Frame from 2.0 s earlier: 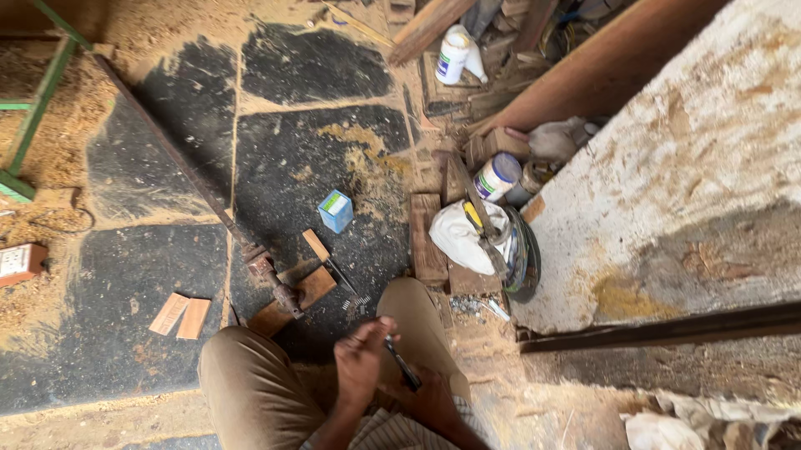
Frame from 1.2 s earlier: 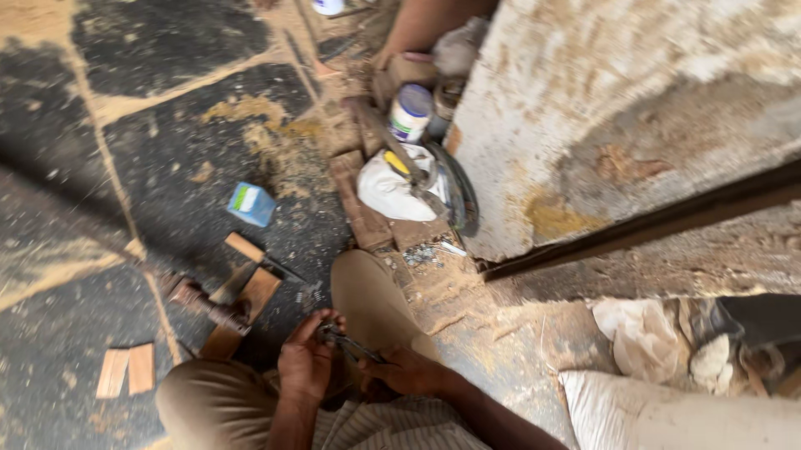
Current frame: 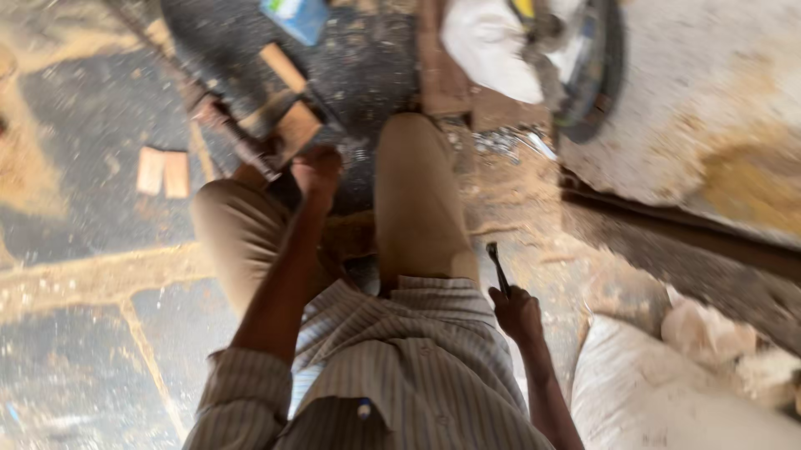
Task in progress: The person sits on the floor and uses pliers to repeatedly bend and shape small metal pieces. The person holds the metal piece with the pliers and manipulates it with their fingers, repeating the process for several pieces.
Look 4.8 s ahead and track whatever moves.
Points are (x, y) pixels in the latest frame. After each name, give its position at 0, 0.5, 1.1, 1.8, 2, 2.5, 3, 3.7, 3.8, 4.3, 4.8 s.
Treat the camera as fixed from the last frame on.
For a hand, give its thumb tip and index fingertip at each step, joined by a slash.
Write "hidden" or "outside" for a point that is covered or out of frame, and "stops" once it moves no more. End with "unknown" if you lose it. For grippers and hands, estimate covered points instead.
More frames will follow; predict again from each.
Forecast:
dark metal pincer pliers: (499, 271) (507, 278) (428, 227) (404, 291) (410, 282) (417, 289) (383, 309) (404, 281) (411, 283) (394, 297) (393, 288)
bunch of small silver nails: hidden hidden (327, 246) (319, 321) (324, 318) (359, 267) (335, 268) (347, 284) (349, 286) (356, 295) hidden
left hand: (332, 146)/(332, 144) (350, 157)/(342, 157) (317, 252)/(315, 234) (283, 375)/(253, 361) (280, 380)/(255, 364) (282, 379)/(278, 344) (335, 372)/(308, 327) (353, 317)/(340, 290) (352, 304)/(349, 277) (332, 294)/(349, 282) (334, 291)/(343, 278)
right hand: (494, 289)/(505, 301) (505, 291)/(516, 307) (461, 258)/(454, 217) (454, 320)/(432, 290) (464, 315)/(444, 294) (448, 314)/(453, 302) (375, 339)/(397, 325) (396, 308)/(411, 287) (401, 306)/(422, 284) (389, 321)/(416, 300) (385, 318)/(406, 299)

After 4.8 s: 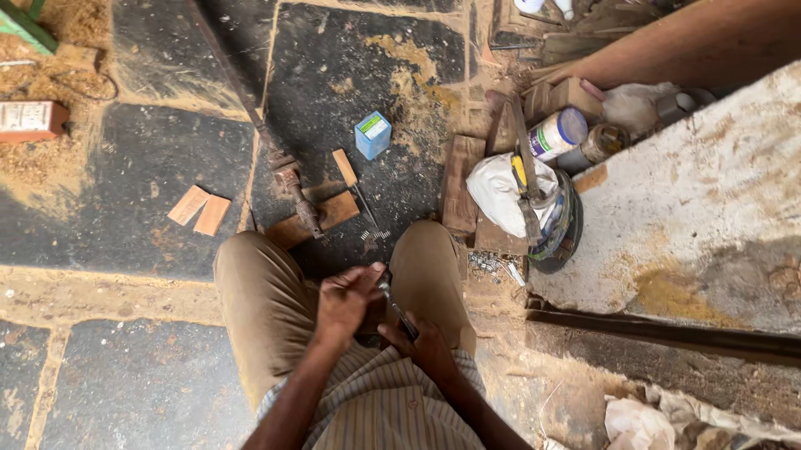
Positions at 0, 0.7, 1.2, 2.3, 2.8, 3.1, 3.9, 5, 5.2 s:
dark metal pincer pliers: (398, 311) (397, 313) (396, 309) (388, 308) (381, 280) (411, 286) (460, 351) (463, 267) (459, 266)
bunch of small silver nails: hidden hidden hidden (375, 278) (385, 267) (392, 260) hidden hidden hidden
left hand: (380, 273)/(379, 276) (386, 276)/(380, 268) (363, 271)/(375, 265) (377, 255)/(381, 261) (372, 228)/(382, 236) (383, 245)/(396, 249) (405, 226)/(406, 222) (400, 234)/(408, 226) (399, 249)/(409, 231)
right hand: (386, 332)/(401, 328) (382, 332)/(398, 326) (381, 331)/(398, 331) (373, 328)/(391, 328) (381, 297)/(384, 323) (419, 302)/(401, 309) (455, 364)/(465, 364) (476, 288)/(480, 257) (478, 293)/(476, 252)

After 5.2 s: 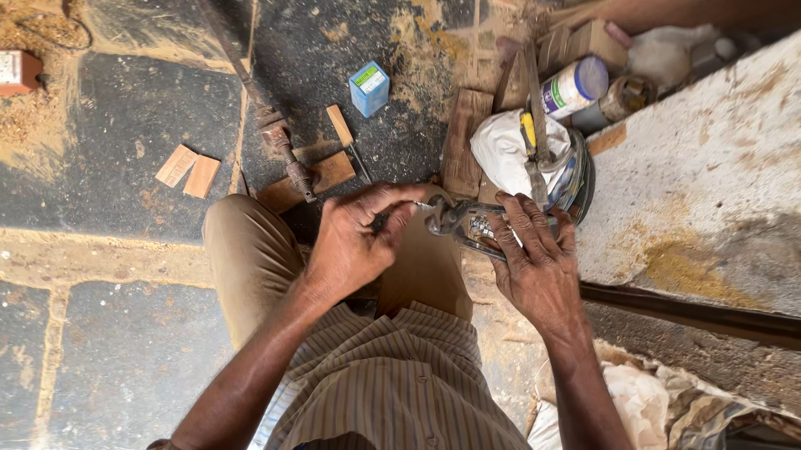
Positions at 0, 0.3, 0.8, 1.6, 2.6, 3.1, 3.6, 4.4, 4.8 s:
dark metal pincer pliers: (471, 228) (466, 234) (472, 243) (476, 255) (416, 291) (412, 296) (417, 292) (428, 290) (424, 291)
bunch of small silver nails: (423, 205) (417, 220) (424, 226) (437, 223) (400, 266) (394, 273) (402, 270) (413, 264) (412, 258)
left hand: (407, 213)/(418, 194) (402, 233)/(408, 202) (409, 243)/(416, 216) (425, 256)/(422, 222) (400, 255)/(405, 245) (391, 254)/(387, 274) (412, 267)/(404, 253) (407, 258)/(410, 249) (400, 251)/(399, 261)
right hand: (490, 255)/(489, 213) (492, 268)/(485, 226) (493, 272)/(498, 251) (494, 267)/(499, 257) (403, 302)/(417, 310) (399, 310)/(420, 316) (404, 308)/(417, 308) (408, 309)/(424, 311) (406, 309)/(425, 313)

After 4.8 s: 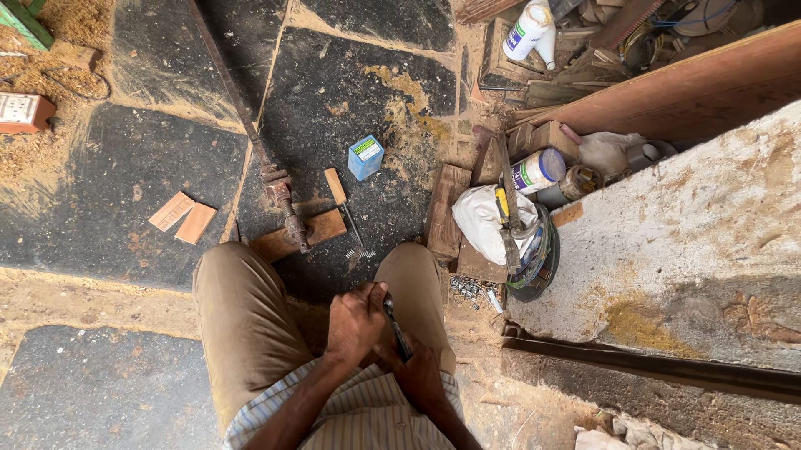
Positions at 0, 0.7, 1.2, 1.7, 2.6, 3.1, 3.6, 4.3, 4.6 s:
dark metal pincer pliers: (397, 330) (402, 321) (400, 328) (404, 328) (402, 320) (406, 324) (403, 319) (394, 302) (377, 302)
left hand: (382, 286)/(379, 297) (404, 299)/(390, 281) (394, 292)/(391, 288) (391, 284)/(393, 286) (387, 276)/(393, 281) (405, 290)/(395, 277) (387, 270)/(394, 272) (382, 286)/(372, 269) (360, 279)/(361, 280)
right hand: (379, 346)/(396, 354) (388, 344)/(399, 339) (386, 347)/(402, 350) (387, 348)/(403, 351) (386, 342)/(404, 346) (390, 338)/(402, 338) (385, 342)/(405, 348) (381, 332)/(390, 324) (349, 310)/(360, 304)

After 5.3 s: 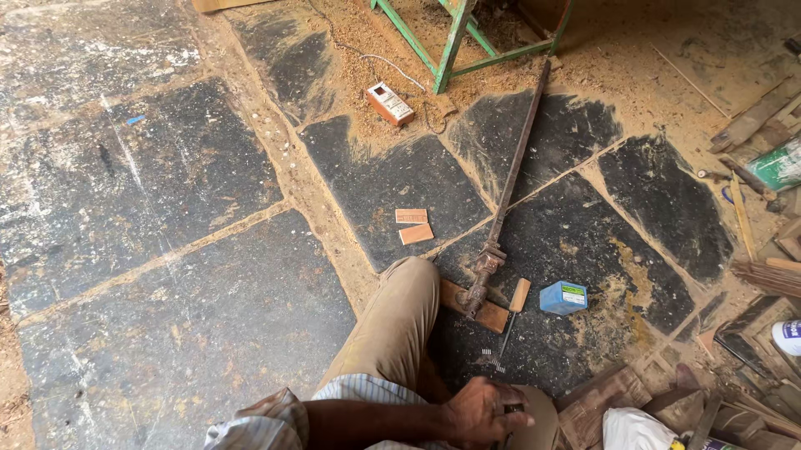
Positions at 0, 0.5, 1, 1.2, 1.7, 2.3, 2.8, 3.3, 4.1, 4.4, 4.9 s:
dark metal pincer pliers: (511, 418) (513, 418) (494, 414) (478, 428) (484, 423) outside outside outside outside outside outside
bunch of small silver nails: hidden hidden hidden hidden hidden hidden hidden hidden (627, 445) outside outside
left hand: (527, 419)/(521, 410) (535, 417)/(519, 412) (508, 369)/(501, 377) (489, 389)/(487, 392) (515, 381)/(514, 390) outside (515, 369)/(514, 368) (487, 366)/(478, 359) (614, 433)/(630, 422) (618, 447)/(646, 434) outside/(651, 448)
right hand: (504, 389)/(511, 403) (502, 383)/(508, 401) (482, 420)/(488, 444) (462, 444)/outside (486, 446)/outside outside outside outside outside outside outside

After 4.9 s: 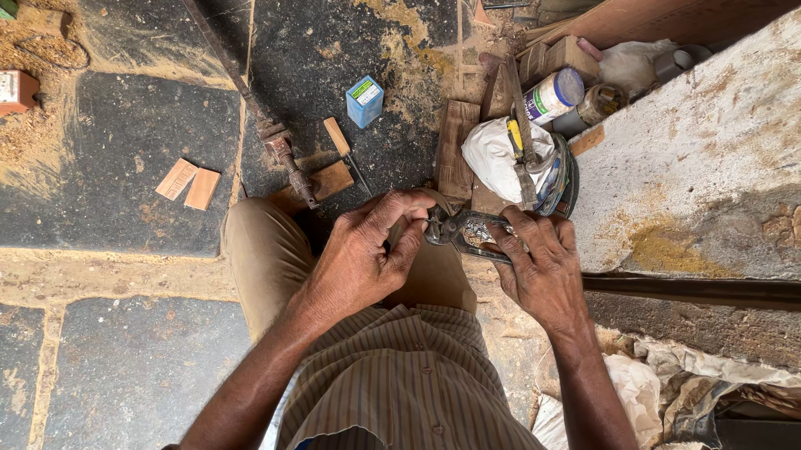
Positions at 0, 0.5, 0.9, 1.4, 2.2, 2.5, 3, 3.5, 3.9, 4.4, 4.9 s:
dark metal pincer pliers: (468, 234) (469, 234) (468, 237) (466, 238) (384, 282) (393, 270) (402, 263) (403, 261) (411, 265) (403, 257) (397, 254)
bunch of small silver nails: (427, 221) (428, 220) (430, 221) (430, 222) hidden hidden (393, 229) (387, 226) (392, 224) (399, 223) (386, 213)
left hand: (418, 226)/(429, 200) (420, 226)/(431, 202) (422, 228)/(431, 205) (421, 227)/(429, 205) (364, 244)/(371, 236) (384, 227)/(390, 227) (389, 216)/(393, 216) (421, 240)/(416, 210) (423, 231)/(420, 210) (401, 214)/(405, 211) (407, 222)/(408, 211)
right hand: (494, 264)/(493, 228) (492, 265)/(492, 227) (492, 267)/(492, 241) (490, 266)/(490, 243) (384, 300)/(401, 278) (381, 288)/(406, 275) (386, 271)/(406, 253) (391, 272)/(407, 251) (397, 271)/(410, 257) (391, 269)/(414, 259) (385, 267)/(406, 258)

